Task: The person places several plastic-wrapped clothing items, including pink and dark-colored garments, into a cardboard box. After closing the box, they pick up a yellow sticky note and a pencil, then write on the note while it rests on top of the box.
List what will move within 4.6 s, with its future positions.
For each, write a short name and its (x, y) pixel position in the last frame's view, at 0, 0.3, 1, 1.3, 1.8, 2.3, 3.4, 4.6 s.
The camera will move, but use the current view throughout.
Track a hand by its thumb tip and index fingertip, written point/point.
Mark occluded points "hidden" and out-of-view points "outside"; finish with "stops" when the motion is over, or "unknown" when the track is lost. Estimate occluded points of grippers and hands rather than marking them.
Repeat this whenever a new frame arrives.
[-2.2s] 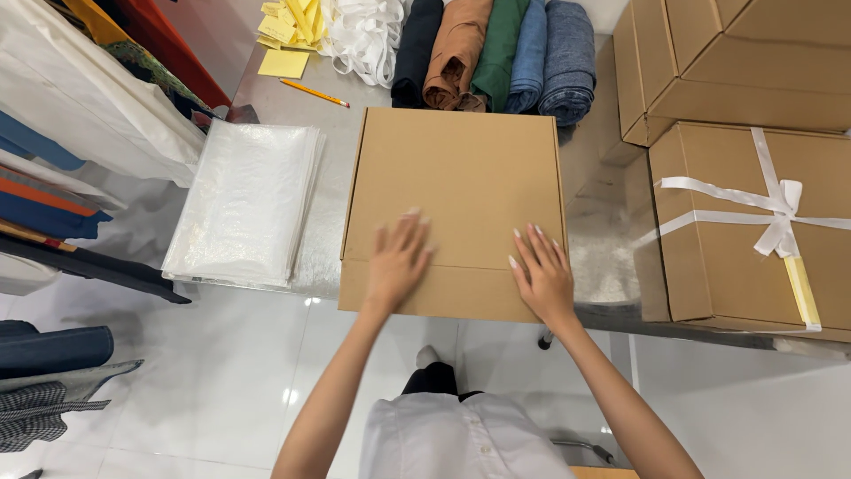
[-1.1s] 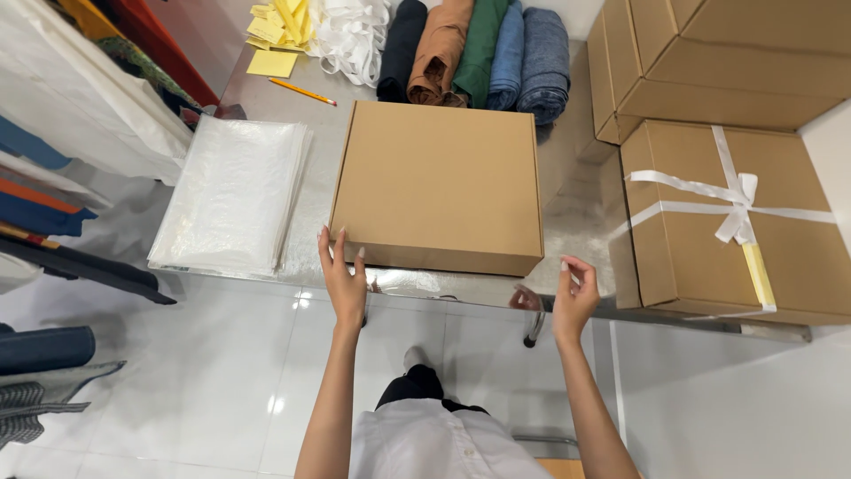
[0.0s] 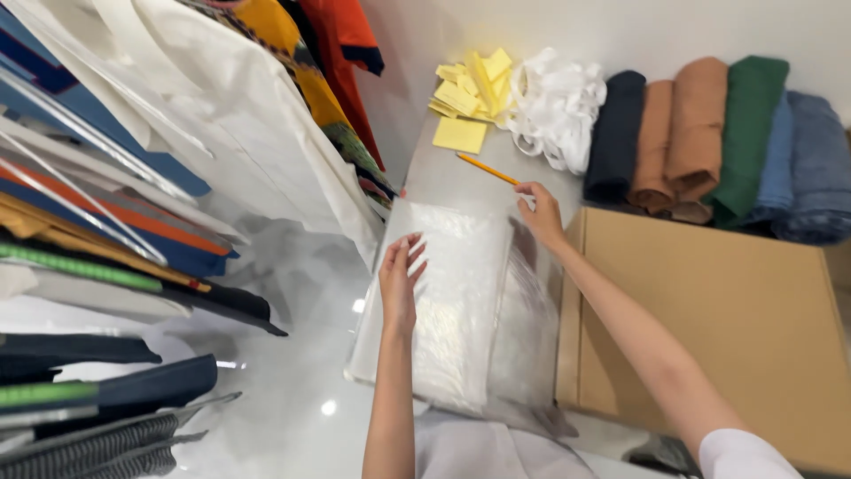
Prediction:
orange-yellow pencil: (488, 169) (488, 166) (530, 169) (522, 165) (510, 168) (511, 170) (714, 255) outside
yellow sticky note: hidden hidden hidden (447, 89) (443, 79) (448, 80) (637, 267) (764, 334)
left hand: (404, 243)/(414, 236) (412, 204)/(423, 203) (507, 117)/(496, 107) (491, 110)/(475, 101) (451, 84)/(455, 66) (460, 84)/(452, 54) (615, 278)/(600, 244) (761, 342)/(744, 334)
right hand: (518, 201)/(515, 189) (505, 182)/(508, 162) (530, 182)/(525, 165) (520, 175)/(518, 160) (508, 181)/(504, 166) (508, 181)/(505, 168) (672, 268)/(674, 267) (836, 344)/(814, 329)

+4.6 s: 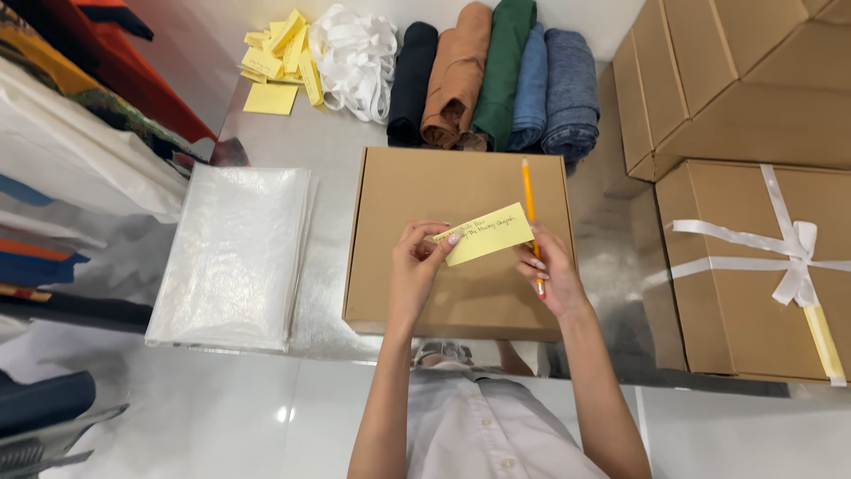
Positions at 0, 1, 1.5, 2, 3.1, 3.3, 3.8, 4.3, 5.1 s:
orange-yellow pencil: (533, 226) (524, 182) (514, 188) (524, 194) (521, 199) (525, 199) (526, 195) (537, 196) (549, 194)
yellow sticky note: (487, 234) (472, 202) (469, 203) (463, 207) (483, 226) (482, 225) (483, 214) (489, 221) (501, 223)
left hand: (457, 237)/(452, 233) (454, 203)/(454, 184) (455, 215)/(446, 184) (460, 221)/(446, 197) (486, 249)/(479, 211) (482, 238)/(484, 224) (482, 225)/(487, 226) (483, 218)/(491, 213) (482, 230)/(484, 218)
right hand: (527, 230)/(516, 221) (493, 196)/(492, 194) (485, 206)/(487, 191) (493, 211)/(492, 216) (487, 220)/(487, 218) (493, 218)/(495, 214) (497, 210)/(501, 201) (499, 206)/(497, 213) (514, 218)/(512, 217)

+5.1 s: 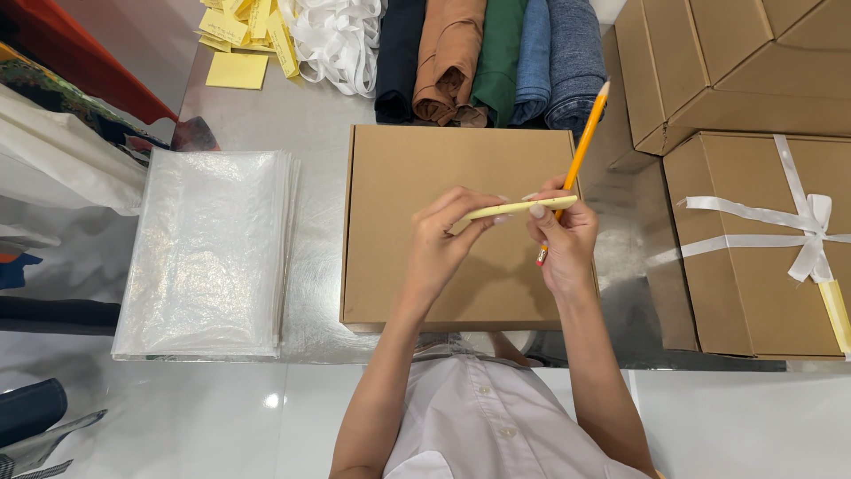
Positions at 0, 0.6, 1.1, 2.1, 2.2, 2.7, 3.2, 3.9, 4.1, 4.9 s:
orange-yellow pencil: (573, 173) (536, 175) (541, 179) (598, 206) (590, 218) (521, 193) (518, 208) (526, 208) (520, 210) (520, 212)
yellow sticky note: (519, 208) (506, 200) (495, 202) (473, 205) (476, 208) (480, 213) (465, 208) stops
left hand: (503, 218)/(507, 204) (490, 201)/(489, 190) (462, 187)/(480, 193) (452, 213)/(450, 203) (455, 214)/(452, 203) (453, 216)/(452, 211) (458, 241)/(467, 226) stops
right hand: (533, 201)/(530, 200) (499, 191)/(502, 191) (534, 179)/(516, 186) (549, 217)/(587, 207) (565, 205)/(581, 230) (524, 177)/(504, 184) (468, 190)/(474, 199) (460, 197)/(471, 213) stops

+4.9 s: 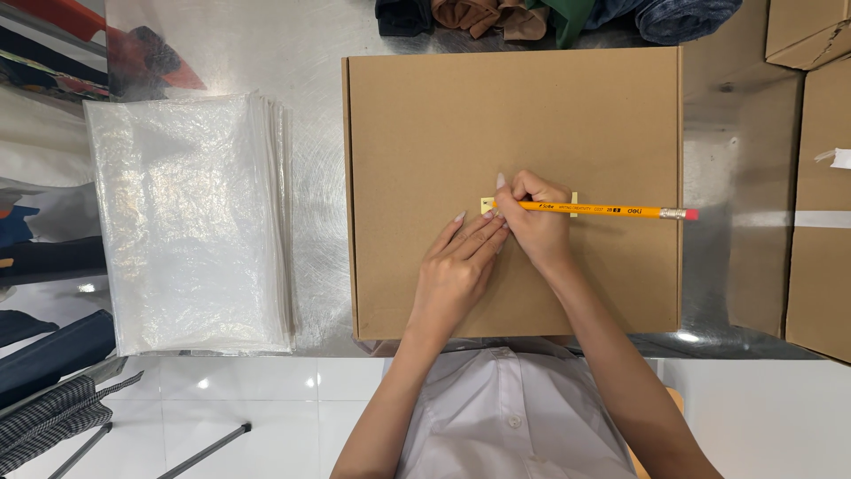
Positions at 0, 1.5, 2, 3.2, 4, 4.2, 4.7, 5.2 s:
orange-yellow pencil: (592, 209) (598, 207) (604, 209) (612, 206) (626, 205) (620, 207) (617, 209) (618, 216)
right hand: (501, 184)/(514, 211) (512, 187)/(524, 210) (517, 184)/(528, 210) (524, 185)/(536, 210) (531, 183)/(546, 209) (525, 182)/(541, 210) (525, 187)/(541, 213) (531, 186)/(543, 213)

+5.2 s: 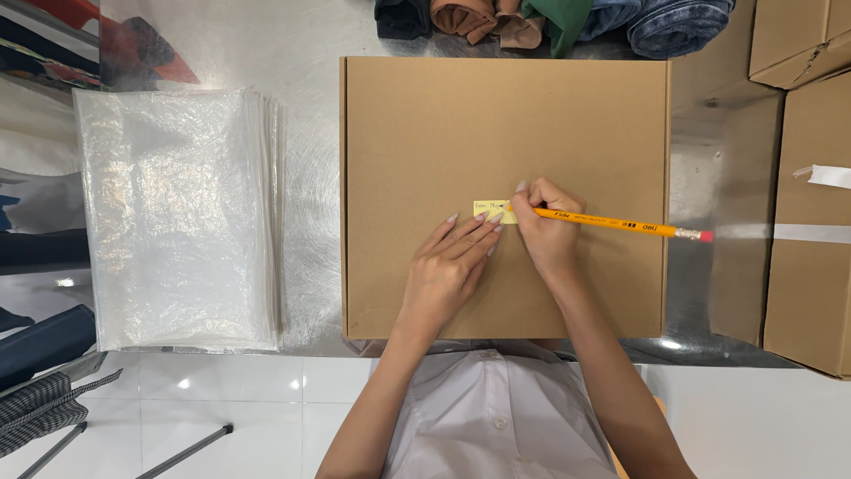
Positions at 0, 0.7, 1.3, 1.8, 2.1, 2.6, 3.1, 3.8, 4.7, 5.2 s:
orange-yellow pencil: (606, 222) (615, 220) (624, 219) (628, 213) (628, 216) (629, 219) (647, 213) (649, 212) (642, 215) (649, 216)
left hand: (486, 251)/(499, 234) (484, 252)/(500, 234) (485, 250)/(499, 234) (485, 251)/(499, 234) (485, 250)/(499, 233) (484, 250)/(498, 234) (485, 251)/(498, 235) (505, 253)/(511, 231) (520, 259)/(526, 231) (522, 258)/(526, 232)
right hand: (523, 190)/(535, 217) (531, 192)/(541, 218) (536, 189)/(544, 214) (538, 188)/(550, 215) (538, 188)/(551, 215) (540, 190)/(553, 216) (552, 188)/(565, 212) (551, 186)/(566, 211) (551, 188)/(562, 213) (558, 188)/(571, 213)

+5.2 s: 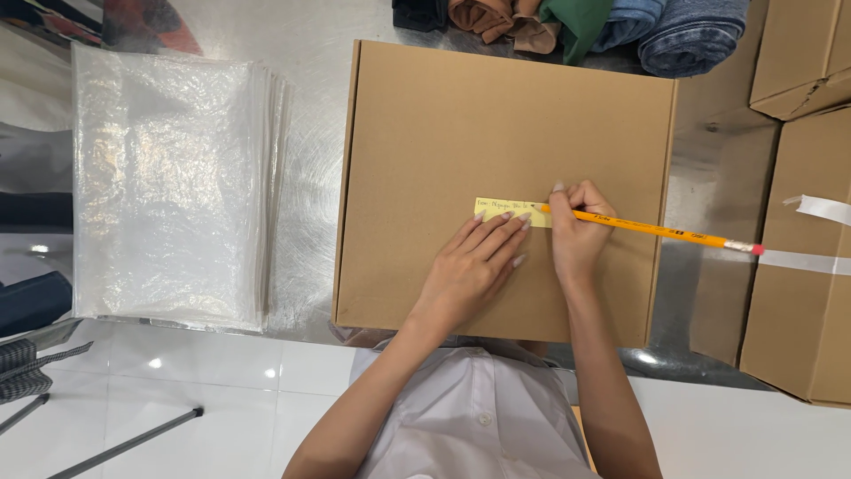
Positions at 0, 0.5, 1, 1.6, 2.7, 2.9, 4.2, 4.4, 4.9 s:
orange-yellow pencil: (646, 228) (653, 228) (645, 233) (650, 235) (654, 240) (664, 247) (572, 233) (575, 231) (582, 232)
left hand: (519, 259)/(525, 233) (516, 259)/(525, 232) (517, 259)/(525, 233) (516, 259)/(526, 233) (516, 258)/(526, 233) (516, 258)/(525, 232) (482, 262)/(494, 241) stops
right hand: (560, 193)/(570, 219) (560, 195)/(574, 221) (558, 196)/(569, 222) (565, 195)/(573, 223) (571, 203)/(578, 226) (580, 201)/(589, 225) (492, 195)/(502, 222) (497, 199)/(506, 222) (505, 198)/(514, 223)

